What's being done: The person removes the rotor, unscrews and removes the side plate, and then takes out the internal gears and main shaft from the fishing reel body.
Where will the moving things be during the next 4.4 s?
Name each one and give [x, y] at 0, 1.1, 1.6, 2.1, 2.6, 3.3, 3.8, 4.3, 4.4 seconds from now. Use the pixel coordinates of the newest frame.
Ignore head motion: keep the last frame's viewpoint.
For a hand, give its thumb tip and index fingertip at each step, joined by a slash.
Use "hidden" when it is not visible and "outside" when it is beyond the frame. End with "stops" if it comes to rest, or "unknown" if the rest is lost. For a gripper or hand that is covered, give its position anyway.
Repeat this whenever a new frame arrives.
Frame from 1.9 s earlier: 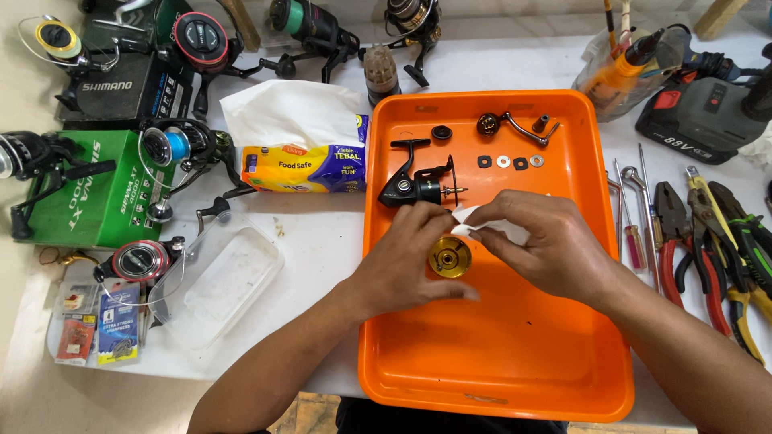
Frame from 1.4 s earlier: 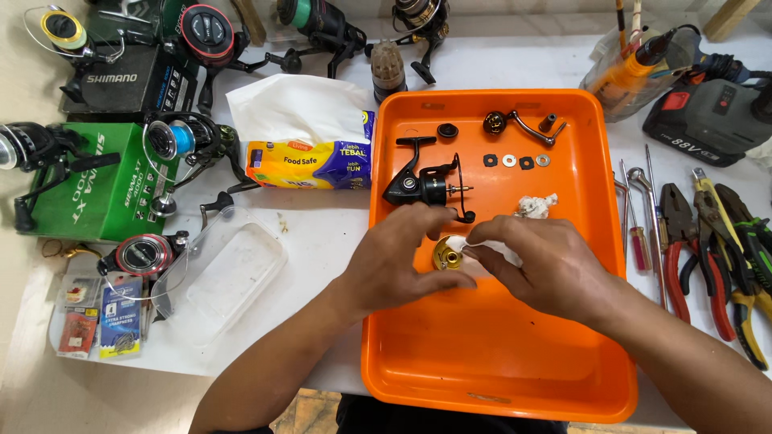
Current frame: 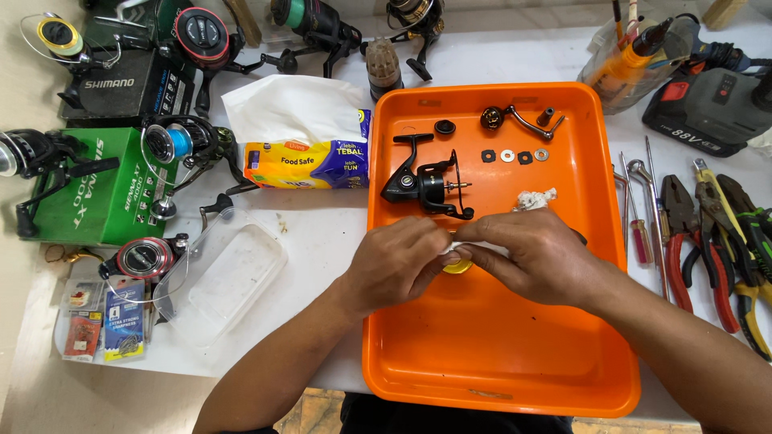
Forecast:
gold reel spool: [456, 262] [456, 262] [456, 255] [453, 247] [451, 253] [454, 259] [479, 244] [468, 251] [470, 253]
white tissue sheet: [473, 247] [483, 247] [489, 247] [463, 249] [587, 272] hidden hidden [613, 229] [608, 228]
left hand: [455, 256]/[446, 248] [456, 251]/[446, 254] [457, 280]/[451, 232] [452, 264]/[458, 226] [463, 269]/[463, 230] [472, 271]/[471, 231] [492, 249]/[492, 211] [481, 287]/[496, 226] [481, 286]/[500, 228]
right hand: [465, 247]/[446, 241] [469, 249]/[461, 241] [488, 248]/[475, 236] [480, 247]/[499, 267] [470, 256]/[458, 256] [460, 255]/[475, 257] [490, 236]/[492, 241] [488, 262]/[501, 261] [493, 269]/[506, 268]

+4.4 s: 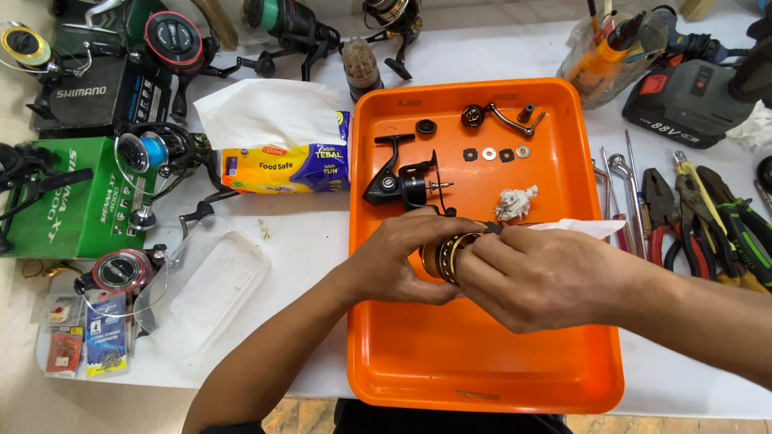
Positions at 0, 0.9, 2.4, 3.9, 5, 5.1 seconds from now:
gold reel spool: [448, 257] [434, 239] [420, 240] [430, 237] stops
white tissue sheet: [584, 228] hidden [466, 278] [468, 241] [468, 235] [465, 241]
left hand: [464, 288]/[480, 230] [448, 273]/[457, 206] [427, 269]/[456, 214] [454, 270]/[457, 204] [452, 265]/[451, 200] [447, 265]/[449, 198]
right hand: [471, 272]/[486, 270] [463, 233]/[454, 229] [458, 246]/[437, 251] [449, 239]/[451, 232] [458, 243]/[452, 234] [463, 235]/[454, 230]

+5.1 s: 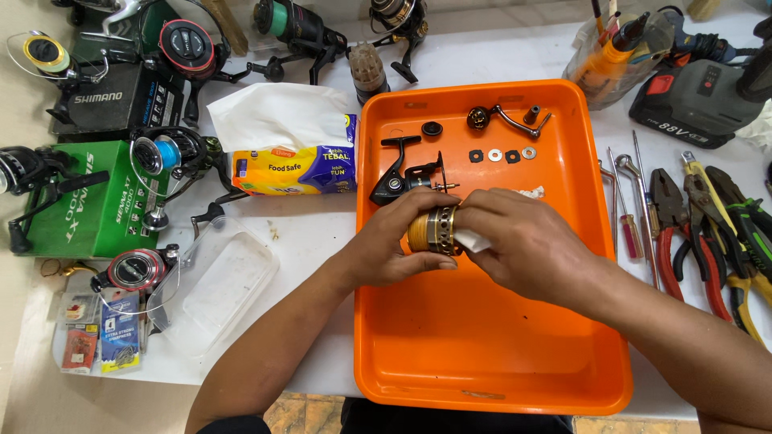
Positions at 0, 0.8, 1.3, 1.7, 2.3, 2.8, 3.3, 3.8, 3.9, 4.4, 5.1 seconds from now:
gold reel spool: [433, 231] [442, 245] [434, 218] [416, 212] [412, 216] [427, 227] [434, 233] [438, 232] [439, 233] [437, 234] [432, 242]
white tissue sheet: [470, 240] [477, 245] [497, 232] [558, 195] [548, 214] [486, 255] [472, 267] [466, 262] [468, 255] [464, 254] [465, 249]
left hand: [453, 263]/[455, 197] [461, 269]/[462, 214] [445, 242]/[437, 200] [433, 238]/[405, 199] [428, 238]/[394, 205] [442, 248]/[418, 216] [448, 254]/[430, 222] [451, 250]/[440, 219] [452, 250]/[442, 216] [457, 248]/[457, 216] [447, 276]/[456, 207]
right hand: [469, 234]/[460, 229] [466, 245]/[467, 244] [468, 220]/[461, 214] [534, 186]/[531, 184] [525, 205]/[518, 198] [473, 254]/[454, 233] [480, 237]/[454, 228] [465, 246]/[447, 232] [461, 240]/[448, 228] [471, 234]/[461, 240] [458, 248]/[458, 258]

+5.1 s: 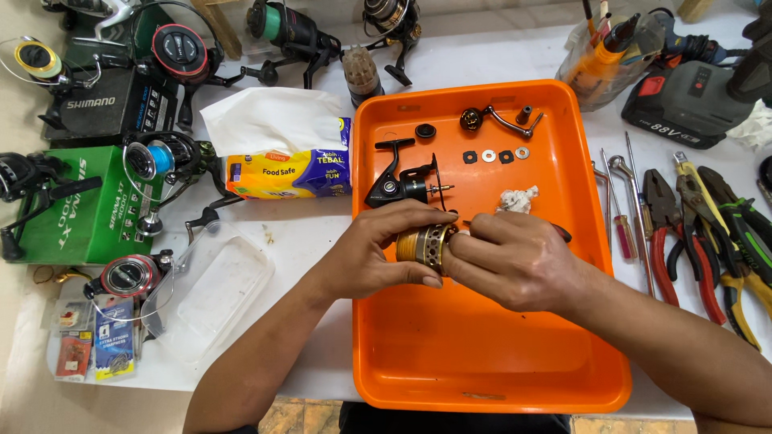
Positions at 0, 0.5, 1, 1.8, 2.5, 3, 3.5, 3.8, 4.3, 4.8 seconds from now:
gold reel spool: [426, 246] [422, 237] [430, 241] [429, 270] [442, 248] [431, 231] [416, 211] [416, 212] [416, 201] [459, 230]
white tissue sheet: [459, 252] [460, 248] [473, 234] [459, 247] [547, 214] [550, 210] [531, 204] [531, 202] [540, 199] [518, 216]
left hand: [441, 280]/[450, 211] [437, 270]/[443, 201] [455, 268]/[453, 205] [419, 272]/[451, 247] [440, 276]/[442, 229] [434, 263]/[429, 202] [390, 185]/[429, 177] [391, 185]/[435, 183] [388, 188]/[416, 160] [432, 224]/[450, 206]
right hand: [452, 252]/[453, 261] [448, 233]/[440, 230] [459, 242]/[452, 237] [461, 268]/[458, 273] [560, 192]/[531, 197] [570, 192]/[538, 192] [518, 214]/[517, 192] [517, 212]/[504, 185] [526, 198]/[506, 185] [479, 272]/[473, 189]

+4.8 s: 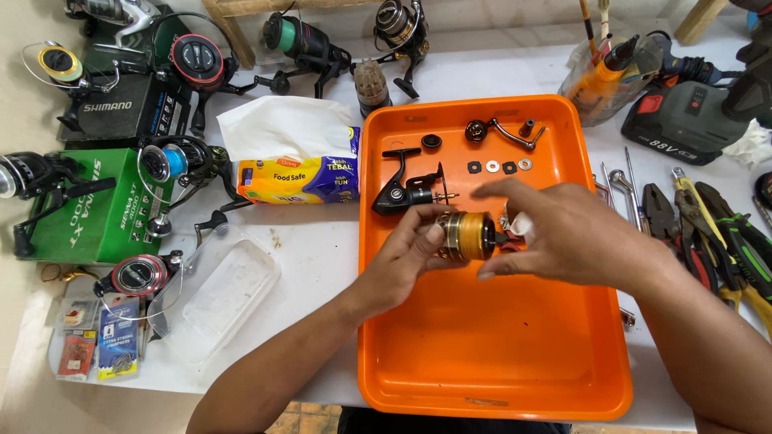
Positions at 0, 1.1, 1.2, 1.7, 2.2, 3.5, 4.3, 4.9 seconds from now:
gold reel spool: [464, 236] [401, 149] [398, 154] [390, 133] [387, 141] [397, 139] stops
white tissue sheet: [521, 224] hidden hidden hidden hidden [450, 136] [530, 214] [476, 209]
black fishing reel body: [408, 193] [419, 251] [420, 253] [423, 255] [424, 255] [431, 251] stops
small round black cap: [431, 142] hidden hidden hidden hidden [432, 142] [460, 220] [449, 211]
left hand: [437, 230]/[454, 214] [441, 285]/[442, 234] [445, 289]/[442, 236] [450, 288]/[441, 236] [449, 289]/[441, 233] [412, 194]/[410, 189] [440, 220]/[462, 194] [437, 225]/[440, 194]
right hand: [482, 278]/[477, 198] [393, 154]/[420, 123] [391, 159]/[416, 130] [382, 140]/[417, 112] [369, 149]/[407, 119] [439, 160]/[445, 128] [524, 201]/[508, 181] [491, 215]/[466, 176]

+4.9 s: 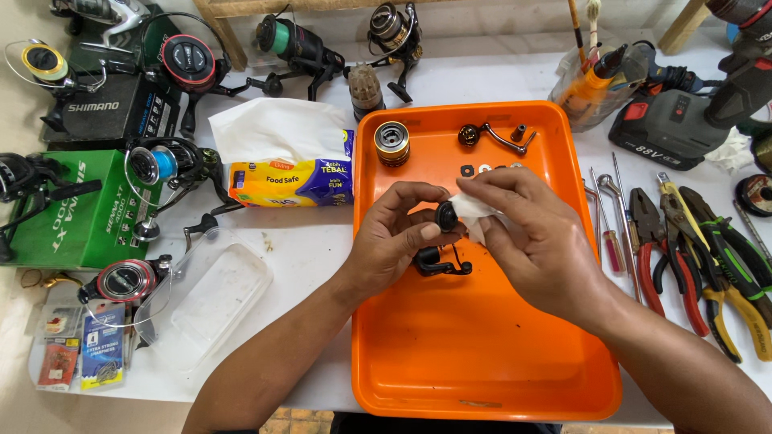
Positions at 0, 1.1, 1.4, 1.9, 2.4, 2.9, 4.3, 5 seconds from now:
white tissue sheet: [473, 213] [476, 237] [471, 235] [455, 228] [455, 225] [471, 230] [472, 228] [479, 237]
left hand: [434, 229]/[436, 199] [438, 224]/[441, 197] [440, 224]/[438, 195] [437, 223]/[440, 203] [439, 226]/[441, 205] [442, 232]/[442, 202] [441, 233]/[441, 201] [448, 240]/[444, 206]
right hand: [487, 219]/[463, 181] [464, 222]/[459, 209] [465, 219]/[468, 208] [465, 218]/[460, 228] [465, 218]/[459, 228] [468, 213]/[468, 206] [467, 221]/[459, 212] [465, 225]/[463, 207]

